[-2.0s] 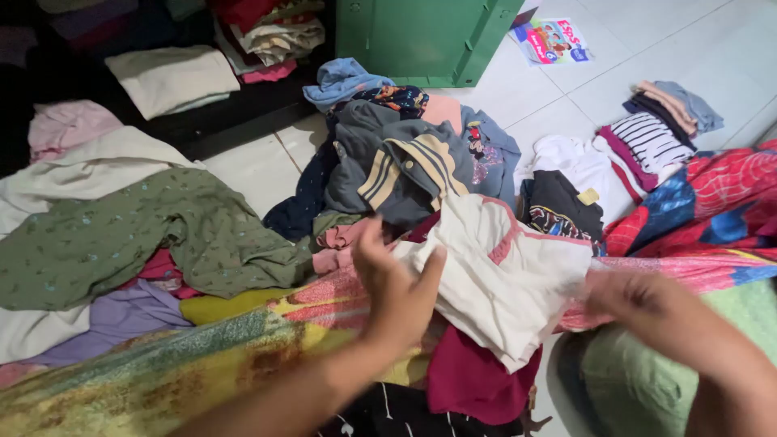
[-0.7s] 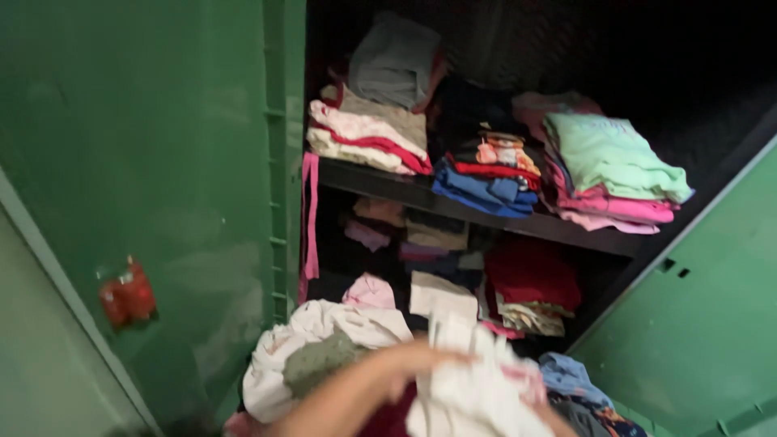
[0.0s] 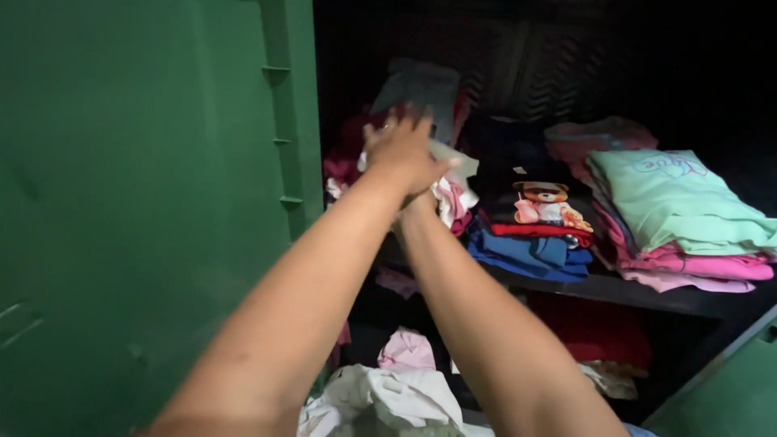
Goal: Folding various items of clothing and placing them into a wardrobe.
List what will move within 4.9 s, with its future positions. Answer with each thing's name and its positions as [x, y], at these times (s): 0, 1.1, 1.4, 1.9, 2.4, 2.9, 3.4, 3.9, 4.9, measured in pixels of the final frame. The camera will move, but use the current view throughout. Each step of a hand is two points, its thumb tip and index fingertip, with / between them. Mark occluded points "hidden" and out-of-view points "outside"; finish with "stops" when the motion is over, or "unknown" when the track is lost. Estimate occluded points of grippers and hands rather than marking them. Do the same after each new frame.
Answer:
olive green floral dress: [356, 406] [356, 406] [356, 406] outside outside outside outside outside outside
left hand: [453, 161]/[425, 107] [406, 198]/[390, 169] outside/[384, 405] outside outside [436, 433]/[426, 426] outside outside/[436, 431] outside
right hand: [429, 143]/[403, 124] [408, 271]/[433, 220] outside outside outside outside outside outside outside

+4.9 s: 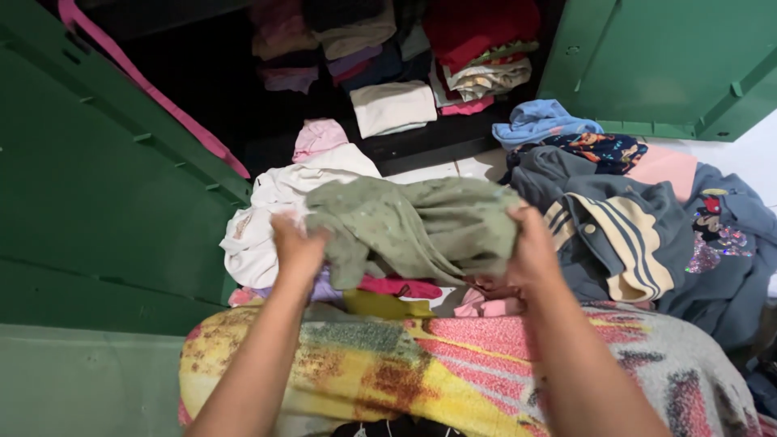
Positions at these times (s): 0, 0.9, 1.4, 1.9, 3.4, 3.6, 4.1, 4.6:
olive green floral dress: [413, 228] [453, 197] [505, 249] [598, 392] [621, 250] [618, 311] [612, 382] [572, 386]
left hand: [332, 230]/[322, 217] [214, 142]/[227, 145] [219, 100]/[229, 105] outside [385, 189]/[388, 200] [392, 262]/[428, 272] [415, 381]/[412, 358] [488, 412]/[510, 376]
right hand: [508, 214]/[487, 201] outside outside outside outside outside outside [600, 307]/[599, 287]

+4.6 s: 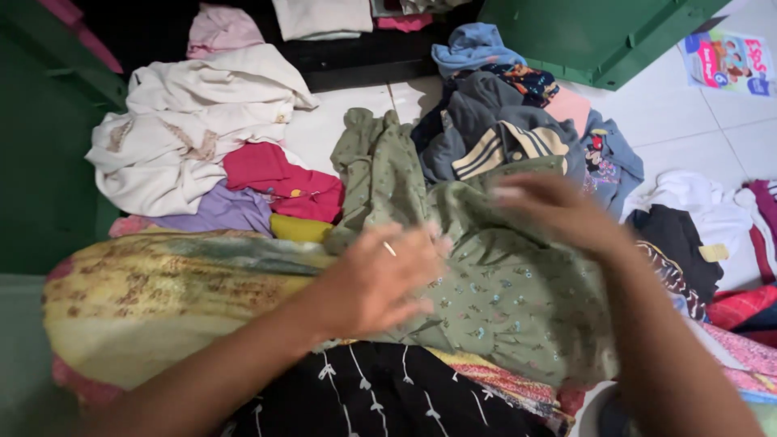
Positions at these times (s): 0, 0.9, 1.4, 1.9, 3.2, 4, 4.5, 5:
olive green floral dress: [480, 273] [480, 273] [503, 252] [480, 265] [502, 257] [488, 288] [489, 296] [485, 300]
left hand: [411, 297]/[433, 263] [383, 281]/[387, 283] [378, 192]/[380, 210] [344, 183]/[352, 164] [381, 262]/[405, 200] [545, 354]/[581, 310] [553, 365]/[587, 316] [574, 391]/[586, 299]
right hand: [510, 200]/[507, 186] [630, 231]/[614, 206] [680, 96]/[660, 99] unknown

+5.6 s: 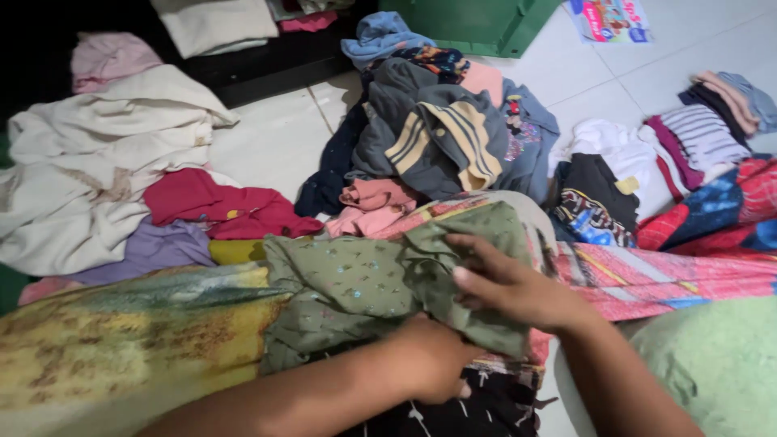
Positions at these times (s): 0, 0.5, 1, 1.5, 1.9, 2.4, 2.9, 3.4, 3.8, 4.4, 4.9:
olive green floral dress: [395, 289] [411, 285] [494, 286] [461, 293] [363, 219] [245, 141] [251, 149] stops
crimson shirt with bear print: [228, 206] [228, 206] [228, 206] [228, 206] [228, 206] [228, 206] [213, 213] [203, 197] [285, 114] [418, 299] [390, 252]
left hand: [469, 394]/[485, 346] [496, 346]/[483, 269] [498, 249]/[529, 268] [428, 274]/[406, 249] [275, 177]/[346, 178] [153, 129]/[178, 138] [132, 181]/[133, 180] [148, 146]/[143, 134] [227, 134]/[222, 81] [355, 405]/[356, 366] [313, 236]/[362, 247]
right hand: [463, 283]/[452, 239] [514, 276]/[521, 251] [546, 285]/[543, 248] [489, 277]/[482, 278] [370, 214]/[405, 171] [269, 140]/[273, 141] [286, 146]/[300, 132] [197, 169]/[191, 163] [311, 92]/[298, 76] [503, 334]/[467, 329] [395, 213]/[396, 186]

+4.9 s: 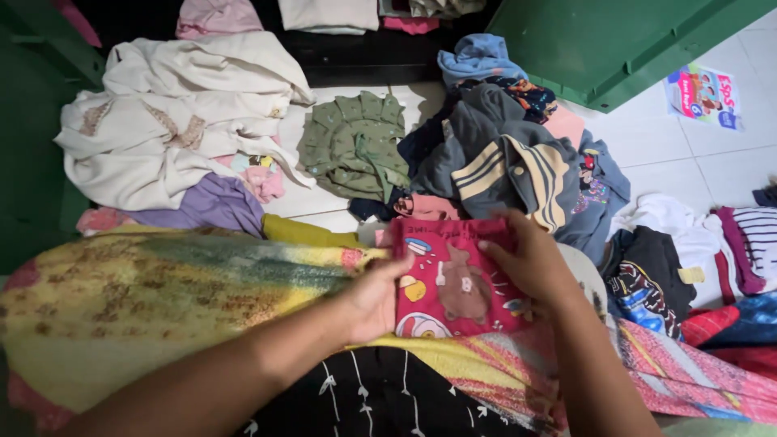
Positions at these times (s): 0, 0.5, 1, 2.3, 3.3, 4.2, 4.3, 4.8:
crimson shirt with bear print: [459, 277] [454, 255] [383, 120] [356, 148] stops
lavender cartoon shirt: [212, 204] [212, 204] [212, 204] [231, 200] [281, 193] [622, 208] [575, 344] [556, 347]
mustard yellow garment: [310, 233] [310, 233] [310, 233] [310, 233] [339, 231] [371, 230] stops
left hand: [398, 243]/[438, 265] [383, 221]/[402, 229] [357, 92]/[315, 78] [232, 184]/[226, 181] [270, 194]/[262, 187] [482, 250]/[508, 198] [469, 294]/[512, 275] [514, 263]/[505, 283]
right hand: [484, 242]/[488, 216] [464, 282]/[454, 255] [429, 89]/[402, 93] [347, 150]/[358, 114] [338, 229]/[328, 188] [586, 290]/[575, 235] [597, 318]/[576, 296] [601, 298]/[599, 278]

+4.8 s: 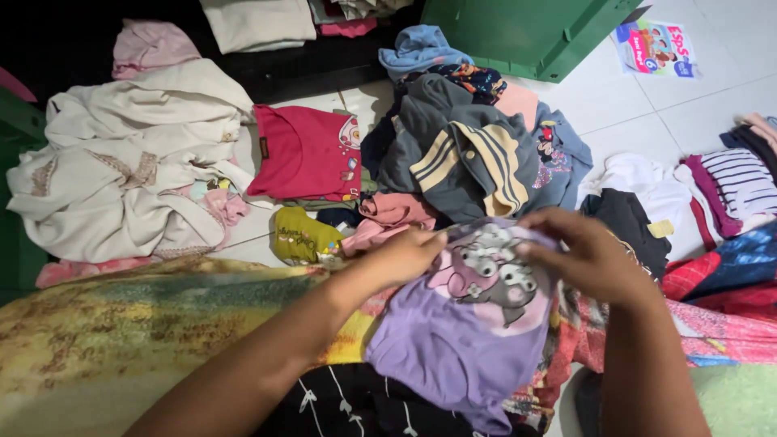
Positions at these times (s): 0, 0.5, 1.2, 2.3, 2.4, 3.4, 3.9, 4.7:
lavender cartoon shirt: [467, 316] [476, 307] [647, 129] [583, 239] [554, 256] [531, 261] [492, 251] [260, 125]
left hand: [445, 237]/[444, 259] [478, 241]/[485, 237] [594, 102]/[615, 54] [534, 296]/[548, 195] [489, 334]/[490, 278] [485, 222]/[498, 229] [458, 241]/[432, 203] [287, 123]/[283, 127]
right hand: [522, 254]/[521, 234] [527, 252]/[550, 243] [668, 159]/[742, 128] [640, 298]/[667, 250] [630, 351]/[622, 315] [589, 230]/[587, 218] [475, 333]/[453, 246] [346, 123]/[343, 124]

